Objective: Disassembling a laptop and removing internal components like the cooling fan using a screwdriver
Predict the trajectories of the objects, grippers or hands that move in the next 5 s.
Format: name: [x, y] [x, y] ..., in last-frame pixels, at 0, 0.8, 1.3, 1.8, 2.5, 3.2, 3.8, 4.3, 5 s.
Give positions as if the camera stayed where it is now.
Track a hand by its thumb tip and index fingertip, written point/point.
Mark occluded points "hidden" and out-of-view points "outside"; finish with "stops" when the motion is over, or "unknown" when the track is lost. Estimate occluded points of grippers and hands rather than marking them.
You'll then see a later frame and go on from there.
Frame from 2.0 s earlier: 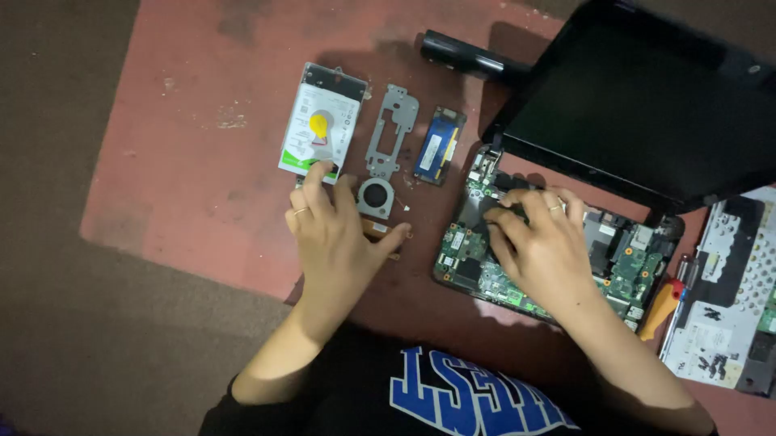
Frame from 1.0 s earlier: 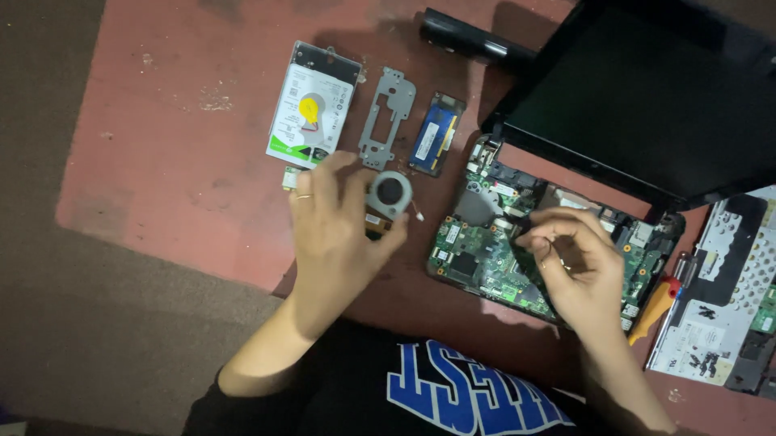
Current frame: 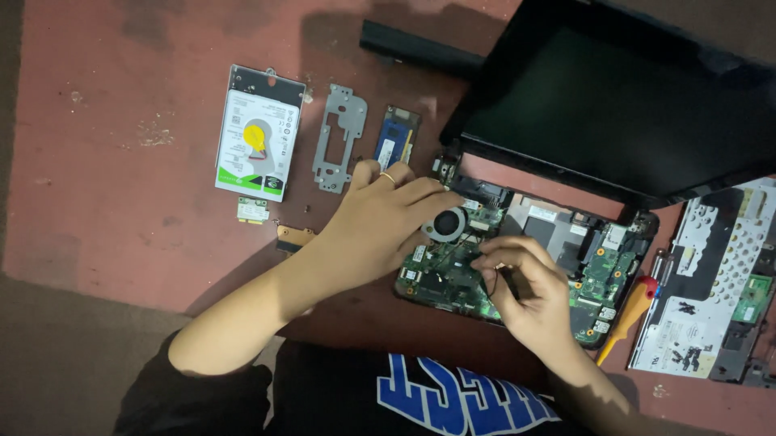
yellow screwdriver with red cap: [628, 316] [628, 316] [628, 316] [628, 316] [628, 316] [614, 327] [760, 312] [692, 250] [685, 297]
left hand: [433, 232]/[456, 200] [419, 236]/[433, 217] [292, 230]/[277, 188] [314, 201]/[317, 220] [354, 230]/[352, 228] [408, 219]/[406, 230] [529, 211]/[542, 209] [534, 207]/[547, 208] [543, 223]/[555, 218]
right hand: [485, 265]/[485, 265] [483, 274]/[474, 262] [523, 256]/[516, 248] [540, 265]/[531, 258] [690, 271]/[685, 264] [634, 294]/[659, 272] [755, 317]/outside [737, 269]/outside [719, 336]/outside

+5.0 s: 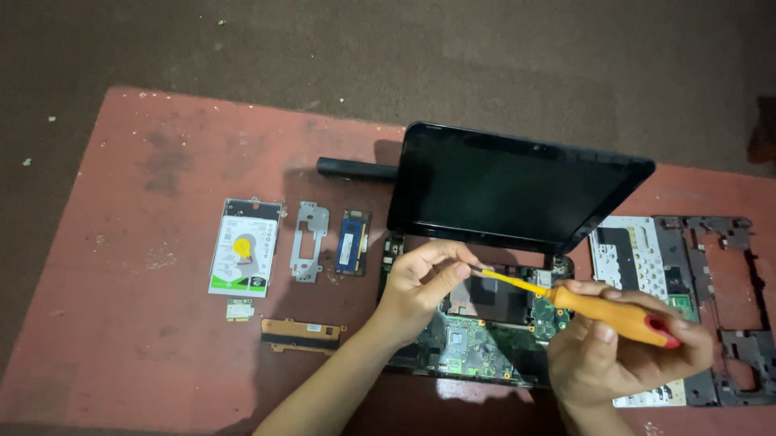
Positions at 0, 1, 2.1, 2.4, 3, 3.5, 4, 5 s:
yellow screwdriver with red cap: [582, 304] [568, 332] [435, 286] [420, 280] [394, 262] [400, 262] [402, 267] [409, 286]
left hand: [467, 270]/[474, 265] [468, 268]/[478, 272] [384, 306]/[385, 292] [381, 301]/[385, 291] [375, 308]/[386, 290] [382, 309]/[386, 289] [380, 312]/[387, 290] [404, 281]/[419, 273]
right hand: [606, 323]/[671, 330] [586, 352]/[653, 370] [455, 319]/[479, 293] [444, 307]/[455, 287] [409, 280]/[408, 268] [411, 280]/[405, 268] [416, 286]/[428, 265] [435, 313]/[413, 257]

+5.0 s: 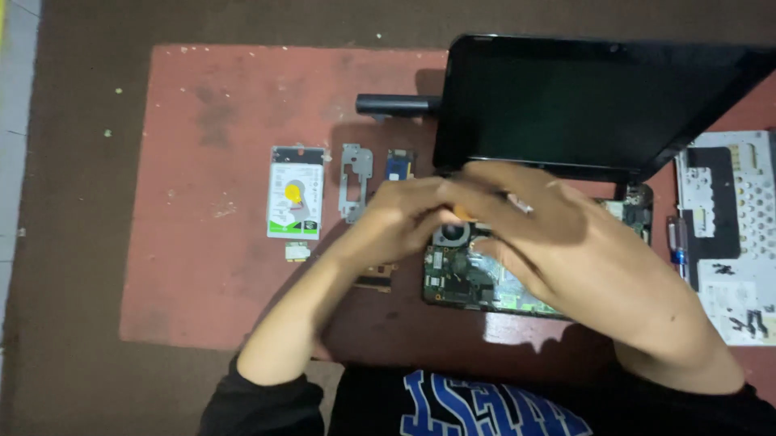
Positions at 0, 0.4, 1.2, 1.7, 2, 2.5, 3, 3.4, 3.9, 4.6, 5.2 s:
yellow screwdriver with red cap: [462, 212] [458, 209] [472, 190] [463, 183] [479, 191] [460, 194] [463, 181] [446, 179] [468, 202] [461, 191] [600, 205]
left hand: [456, 209]/[473, 200] [445, 206]/[470, 199] [459, 203]/[469, 190] [459, 219]/[470, 172] [465, 215]/[465, 191] [455, 207]/[474, 190] [431, 188]/[437, 143] [425, 189]/[443, 179] [454, 230]/[435, 204] [454, 231]/[432, 205] [402, 217]/[395, 213]
right hand: [491, 239]/[465, 179] [466, 219]/[449, 194] [481, 225]/[471, 152] [444, 209]/[473, 182] [440, 191]/[514, 204] [504, 212]/[465, 201] [471, 197]/[494, 163] [469, 186]/[457, 168] [484, 219]/[496, 198] [495, 197]/[501, 172] [672, 193]/[657, 160]

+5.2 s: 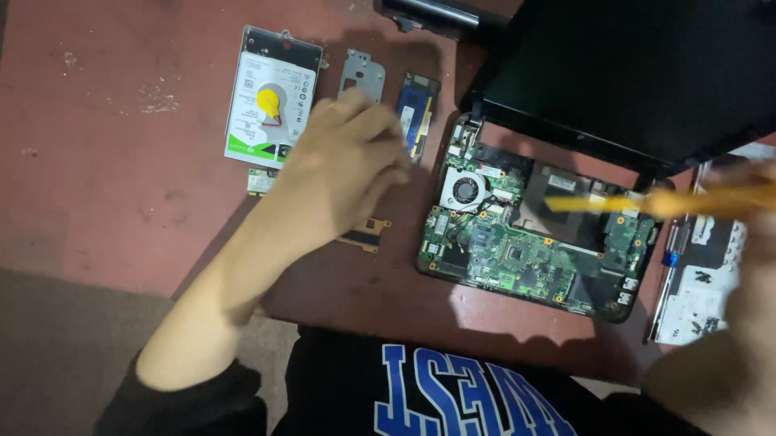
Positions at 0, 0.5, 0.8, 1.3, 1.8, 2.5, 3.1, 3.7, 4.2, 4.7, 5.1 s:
small silver and black cooling fan: [464, 190] [464, 190] [464, 190] [464, 190] [464, 190] [464, 197] [448, 276] stops
yellow screwdriver with red cap: [667, 203] [686, 295] [660, 293] [662, 256] stops
left hand: [411, 170]/[403, 163] [350, 189]/[372, 189] [359, 201]/[377, 189] [456, 207]/[458, 204] [462, 205]/[457, 208] [466, 276]/[465, 269] [425, 257]/[428, 251] [474, 247]/[483, 251] [467, 208]/[470, 204] [431, 184]/[459, 183] [453, 170]/[460, 175]
right hand: [740, 205]/[733, 163] [692, 260]/[701, 256] [672, 262]/[685, 230] [686, 249]/[697, 235] [520, 218]/[507, 193] [476, 215]/[491, 192] [491, 269]/[482, 262] [497, 268]/[502, 256] [612, 238]/[611, 238] [594, 236]/[595, 234] [591, 239]/[591, 237]

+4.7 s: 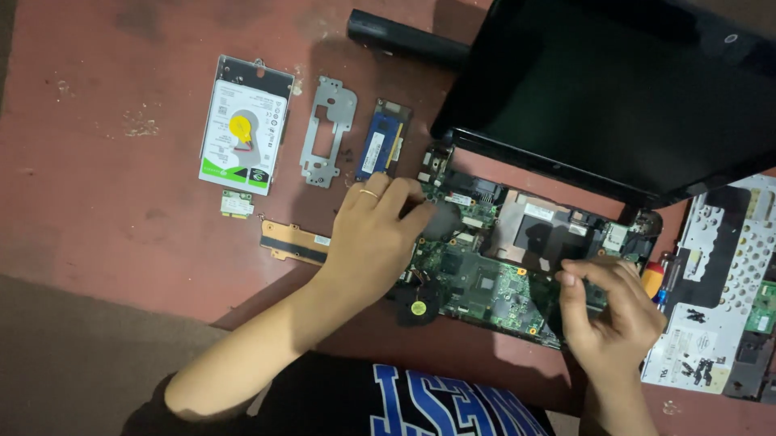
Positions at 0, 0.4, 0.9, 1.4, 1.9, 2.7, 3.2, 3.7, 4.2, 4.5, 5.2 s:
small silver and black cooling fan: [417, 305] [417, 305] [417, 305] [417, 305] [417, 305] [417, 305] [417, 305] [417, 305] [416, 307] [422, 300] [447, 212]
left hand: [399, 210]/[426, 210] [418, 198]/[426, 204] [392, 214]/[412, 202] [413, 219]/[413, 217] [420, 221]/[417, 212] [409, 236]/[410, 224] [406, 207]/[410, 211] [388, 207]/[417, 202] [386, 199]/[398, 206] [388, 210]/[396, 207] [382, 203]/[408, 189]
right hand: [565, 271]/[567, 269] [562, 274]/[562, 272] [556, 271]/[554, 272] [555, 273]/[554, 272] [554, 270]/[553, 271] [547, 275]/[544, 271] [548, 278]/[545, 272] [540, 282]/[539, 276] [422, 334]/[412, 317] [438, 325]/[432, 305] [457, 200]/[450, 187]

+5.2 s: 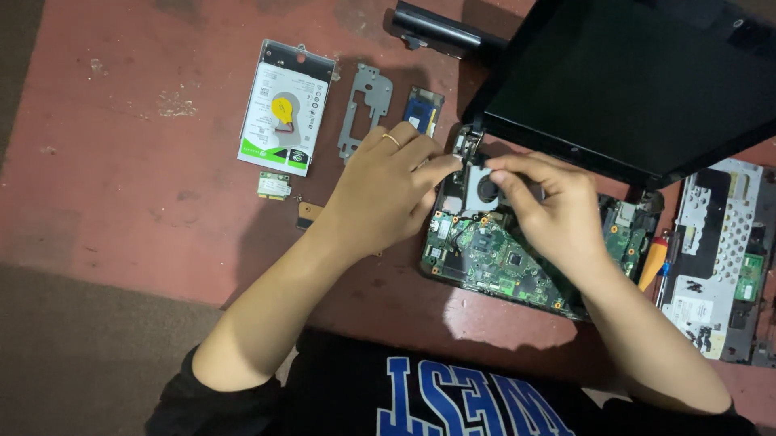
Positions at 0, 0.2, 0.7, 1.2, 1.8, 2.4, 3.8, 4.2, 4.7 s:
small silver and black cooling fan: [484, 189] [470, 193] [463, 201] [465, 198] [465, 195] [464, 197] hidden hidden hidden
yellow screwdriver with red cap: [650, 266] [650, 266] [650, 266] [650, 266] [650, 266] [650, 266] outside outside outside
left hand: [426, 180]/[455, 163] [425, 182]/[447, 171] [425, 180]/[440, 173] [423, 175]/[431, 169] [368, 155]/[380, 149] [364, 192]/[370, 181] [645, 187]/[607, 212] [639, 221]/[617, 233] [635, 218]/[614, 225]
right hand: [495, 176]/[488, 164] [484, 179]/[479, 169] [476, 186]/[471, 176] [481, 186]/[477, 177] [476, 186]/[480, 181] [669, 242]/[679, 221] outside outside outside

